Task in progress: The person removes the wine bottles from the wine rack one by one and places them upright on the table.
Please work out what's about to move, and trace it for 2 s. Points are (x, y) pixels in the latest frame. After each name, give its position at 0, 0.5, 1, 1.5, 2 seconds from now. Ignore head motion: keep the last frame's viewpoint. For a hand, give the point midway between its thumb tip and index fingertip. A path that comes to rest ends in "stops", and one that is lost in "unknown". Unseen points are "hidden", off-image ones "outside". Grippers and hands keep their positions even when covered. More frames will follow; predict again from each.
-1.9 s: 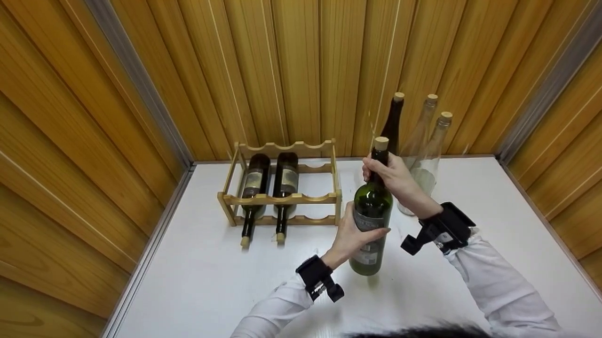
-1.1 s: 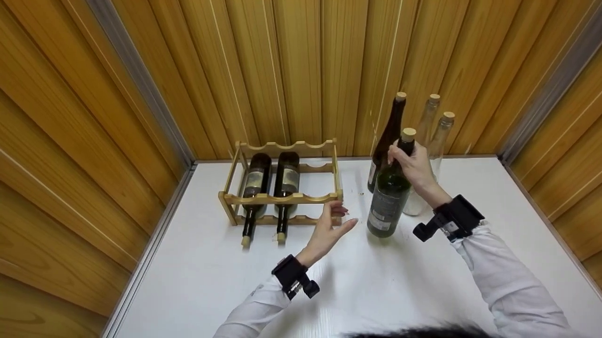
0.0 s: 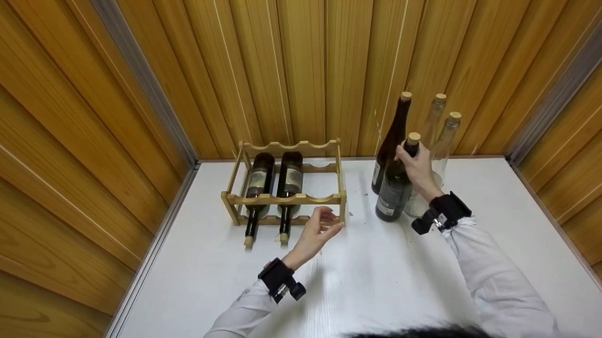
left hand: (343, 221) (346, 224) (347, 224) (353, 223) (342, 207)
right hand: (403, 152) (407, 146) (405, 144) (410, 134) (415, 125)

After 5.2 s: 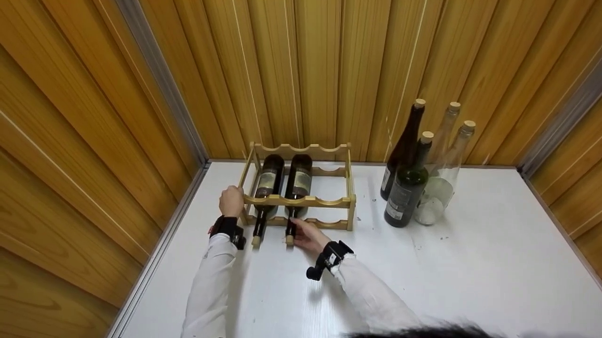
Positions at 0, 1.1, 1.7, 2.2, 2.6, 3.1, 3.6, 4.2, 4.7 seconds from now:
olive wine bottle with cream label: (298, 188) (299, 189) (298, 195) (295, 203) (295, 209) (294, 218) (293, 230) (297, 240) (303, 247)
right hand: (296, 225) (300, 228) (307, 240) (304, 252) (301, 259) (296, 269) (296, 283) (305, 292) (318, 298)

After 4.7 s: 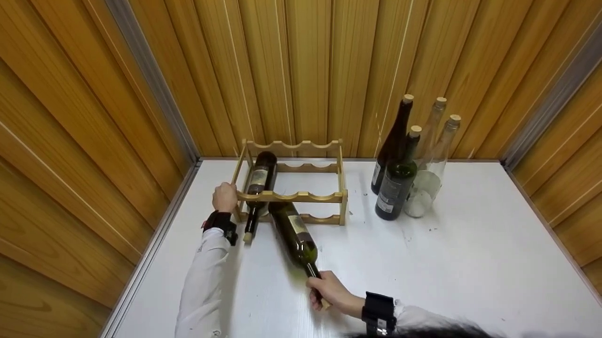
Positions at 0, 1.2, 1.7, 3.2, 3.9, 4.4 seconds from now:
olive wine bottle with cream label: (297, 240) (311, 226) (326, 228) (333, 227) (337, 215) (353, 211)
left hand: (237, 191) (236, 192) (239, 183) (337, 235) (342, 225) (358, 221)
right hand: (313, 290) (360, 255) (378, 242) (369, 223) (379, 152) (369, 159)

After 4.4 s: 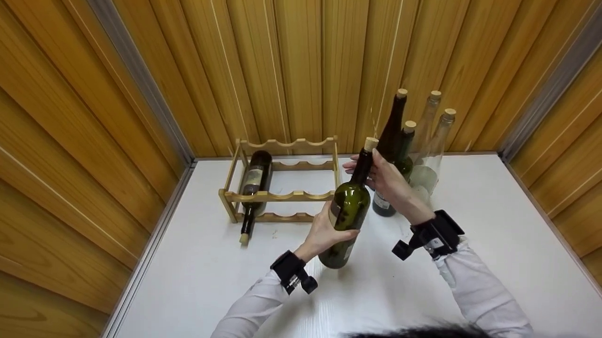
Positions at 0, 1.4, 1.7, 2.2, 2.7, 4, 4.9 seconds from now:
olive wine bottle with cream label: (348, 209) (364, 212) (378, 206) (414, 204) (436, 201) (434, 198) (434, 196)
left hand: (355, 220) (369, 222) (364, 220) (351, 225) (345, 227) (344, 230) (267, 185)
right hand: (363, 157) (365, 169) (383, 167) (422, 168) (447, 168) (454, 150) (346, 205)

